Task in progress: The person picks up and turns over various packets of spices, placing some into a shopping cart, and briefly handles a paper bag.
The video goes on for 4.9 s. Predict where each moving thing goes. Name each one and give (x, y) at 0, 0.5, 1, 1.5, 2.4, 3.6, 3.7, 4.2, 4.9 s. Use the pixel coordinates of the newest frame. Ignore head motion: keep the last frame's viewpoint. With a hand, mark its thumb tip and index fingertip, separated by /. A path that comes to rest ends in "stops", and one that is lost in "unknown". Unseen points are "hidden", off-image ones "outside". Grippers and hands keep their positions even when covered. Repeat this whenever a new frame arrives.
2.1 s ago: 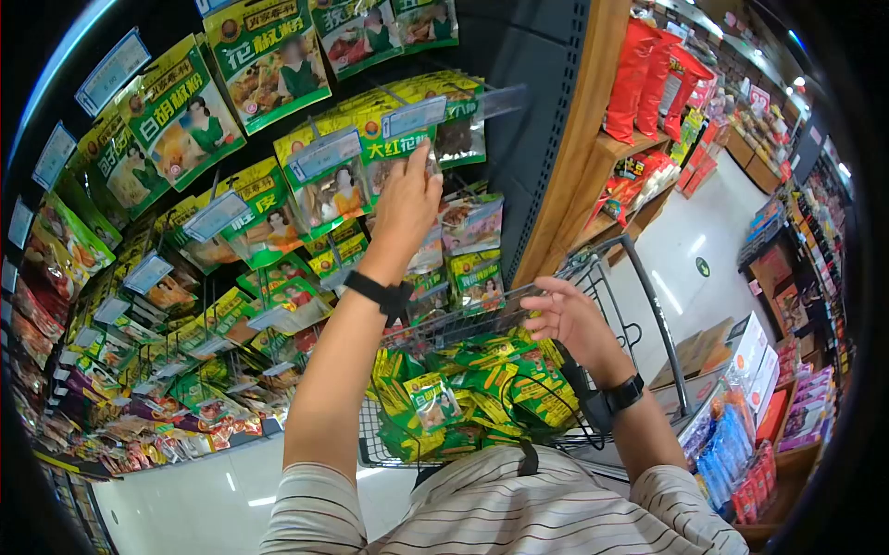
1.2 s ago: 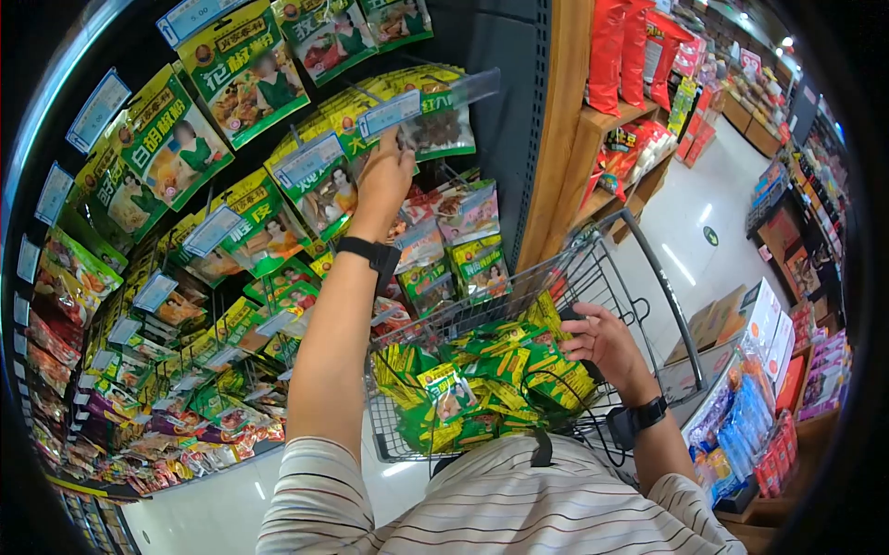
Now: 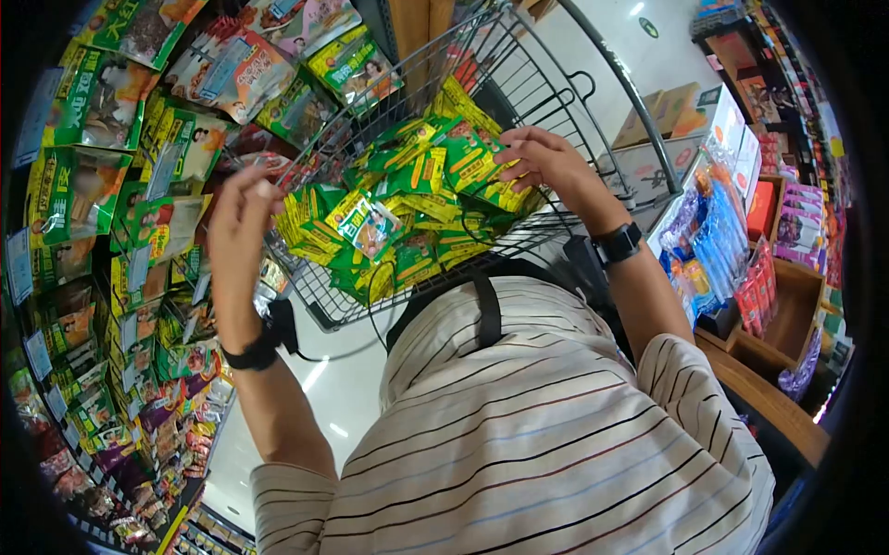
green and yellow chicken stew spice packet: hidden hidden hidden hidden hidden (403, 239) (377, 237) (309, 212) (293, 186)
left hand: (263, 186)/(265, 170) (311, 297)/(311, 287) (322, 320)/(321, 310) (343, 282)/(346, 277) (303, 288)/(311, 280) (375, 267)/(373, 240) (357, 267)/(356, 238) (300, 249)/(297, 217) (263, 232)/(271, 237)
right hand: (518, 143)/(504, 143) (453, 169)/(451, 170) (407, 212)/(412, 213) (449, 250)/(455, 243) (454, 245)/(455, 245) (388, 168)/(393, 169) (376, 141)/(380, 147) (349, 144)/(333, 152) (335, 120)/(322, 131)

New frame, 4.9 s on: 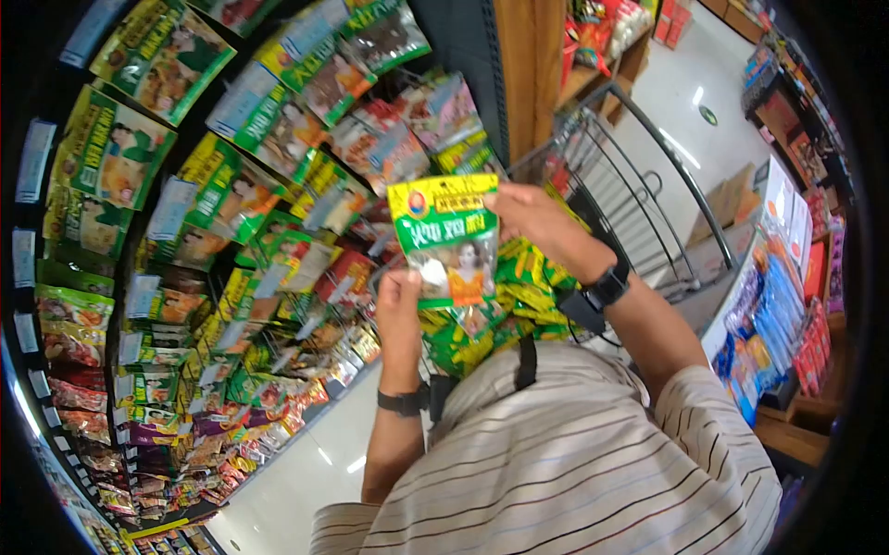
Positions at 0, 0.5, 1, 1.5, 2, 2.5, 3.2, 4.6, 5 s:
green and yellow chicken stew spice packet: (447, 241) (432, 235) (427, 244) (397, 237) (300, 298) (315, 293) (316, 294) (274, 186) (281, 157)
blue price tag in clear holder: (242, 100) (242, 100) (242, 100) (242, 100) (242, 100) (242, 100) (242, 100) (261, 97) (274, 84)
left hand: (413, 273)/(416, 280) (393, 275)/(396, 274) (412, 263)/(406, 242) (376, 252)/(377, 232) (332, 258)/(361, 244) (348, 263)/(386, 247) (356, 260)/(393, 250) (252, 188)/(256, 176) (249, 166)/(253, 153)
right hand: (489, 198)/(474, 206) (471, 185)/(454, 193) (460, 191)/(448, 203) (433, 183)/(418, 193) (399, 375)/(357, 343) (410, 382)/(376, 364) (405, 369)/(377, 359) (260, 75)/(256, 81) (265, 59)/(256, 75)

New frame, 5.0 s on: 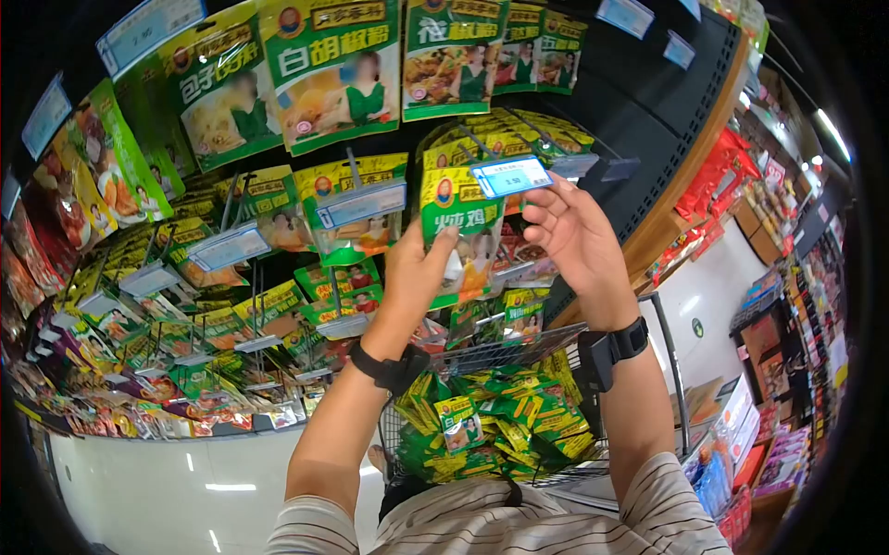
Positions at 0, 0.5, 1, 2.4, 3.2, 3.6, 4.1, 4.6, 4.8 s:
green and yellow chicken stew spice packet: (463, 236) (474, 228) (474, 224) (440, 187) (432, 183) stops
left hand: (452, 228)/(449, 214) (464, 220)/(454, 205) (463, 207)/(445, 197) (425, 167)/(409, 171) (506, 397)/(497, 390) (495, 420)/(485, 415) (496, 425)/(487, 423) (504, 429)/(494, 427) (502, 433)/(492, 430)
right hand: (572, 182)/(546, 178) (563, 188)/(536, 188) (554, 192)/(524, 191) (601, 265)/(547, 267) (614, 401)/(607, 400) (599, 415)/(592, 414) (606, 416)/(598, 420) (606, 442)/(602, 448) (606, 443)/(601, 448)

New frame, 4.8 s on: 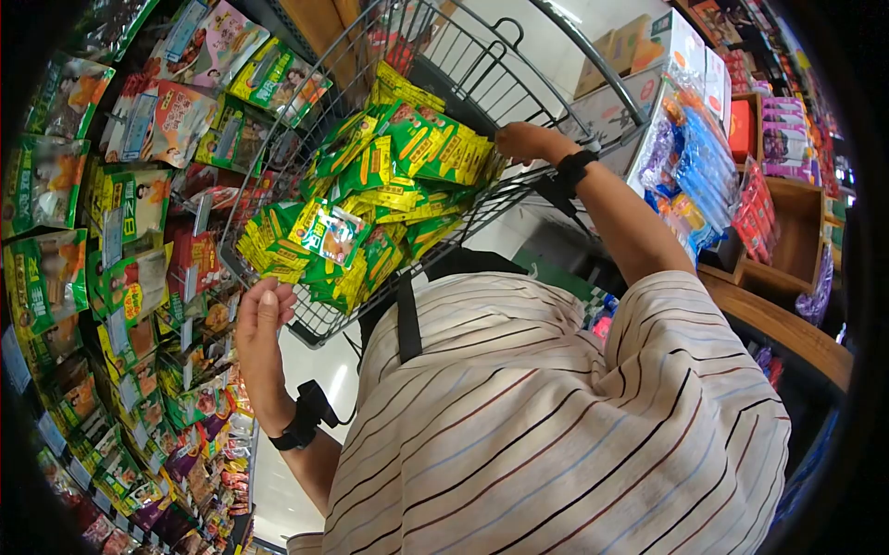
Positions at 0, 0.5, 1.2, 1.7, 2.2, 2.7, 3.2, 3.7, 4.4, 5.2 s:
green and yellow Sichuan peppercorn packet: hidden hidden (318, 163) (271, 184) (251, 192) (206, 201) (154, 193) (89, 182) outside outside
left hand: (267, 292)/(274, 281) (259, 288)/(271, 278) (335, 188)/(330, 169) (271, 230)/(277, 200) (262, 247)/(263, 207) (230, 263)/(229, 226) (162, 244)/(152, 204) (113, 277)/(106, 234) (343, 388)/(309, 279) (371, 398)/(333, 284)
right hand: (504, 145)/(505, 153) (498, 156)/(503, 164) (326, 90)/(286, 105) (315, 110)/(309, 101) (281, 133)/(300, 142) (235, 132)/(246, 148) (165, 109)/(184, 130) (132, 52)/(141, 79) unknown

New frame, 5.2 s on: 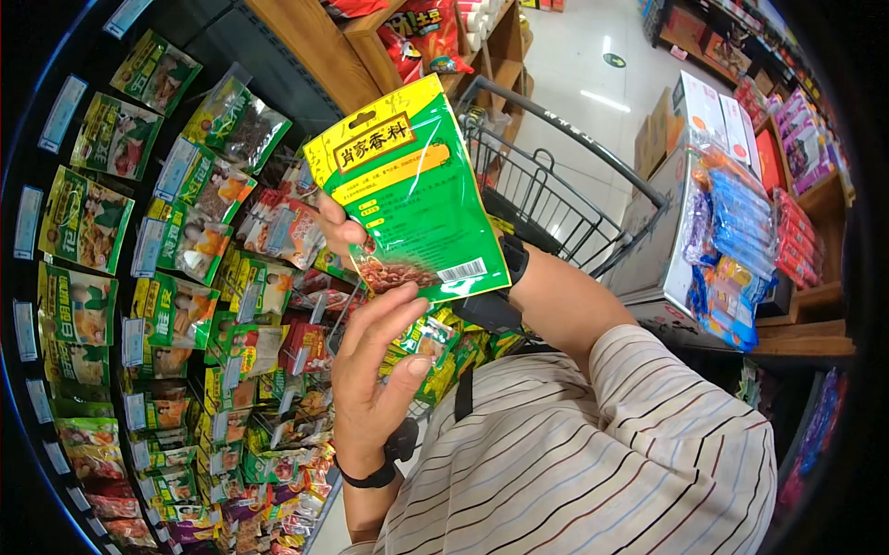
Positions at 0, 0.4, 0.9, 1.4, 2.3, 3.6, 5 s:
green and yellow Sichuan peppercorn packet: (217, 186) (217, 186) (217, 186) (217, 186) (214, 186) (239, 193) (408, 203)
green and yellow Sichuan peppercorn packet: (410, 196) (411, 199) (407, 205) (351, 247) (294, 348) (311, 365) (331, 348)
left hand: (429, 353)/(419, 304) (432, 357)/(420, 308) (429, 362)/(421, 311) (273, 293)/(288, 276) (292, 377)/(286, 359) (307, 392)/(303, 373) (322, 378)/(316, 357)
right hand: (382, 185)/(338, 221) (383, 189)/(340, 223) (375, 198)/(340, 224) (341, 205)/(344, 222) (219, 168)/(225, 156) (210, 156)/(211, 164) (347, 189)/(321, 224)

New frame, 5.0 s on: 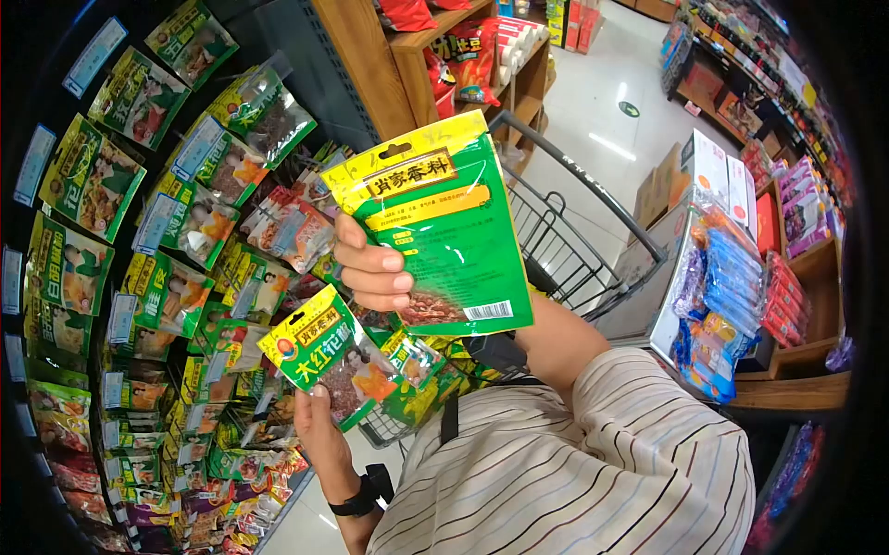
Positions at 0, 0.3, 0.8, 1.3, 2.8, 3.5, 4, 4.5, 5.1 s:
green and yellow Sichuan peppercorn packet: (438, 230) (439, 240) (417, 250) (320, 252) (289, 278) (298, 274) (298, 279) (302, 271) (232, 201)
green and yellow Sichuan peppercorn packet: (331, 359) (332, 362) (332, 364) (295, 367) (207, 426) (207, 425) (206, 429) (222, 418) (270, 400)
left hand: (319, 388)/(314, 367) (319, 392)/(315, 372) (317, 393)/(313, 373) (290, 399)/(290, 380) (231, 411)/(248, 419) (236, 413)/(255, 423) (232, 406)/(254, 427) (250, 403)/(273, 398) (262, 405)/(286, 403)
right hand: (395, 209)/(365, 240) (406, 210)/(364, 243) (391, 216)/(355, 248) (354, 186)/(351, 195) (319, 203)/(312, 208) (328, 203)/(319, 206) (328, 208)/(318, 210) (333, 210)/(334, 215) (263, 145)/(262, 151)

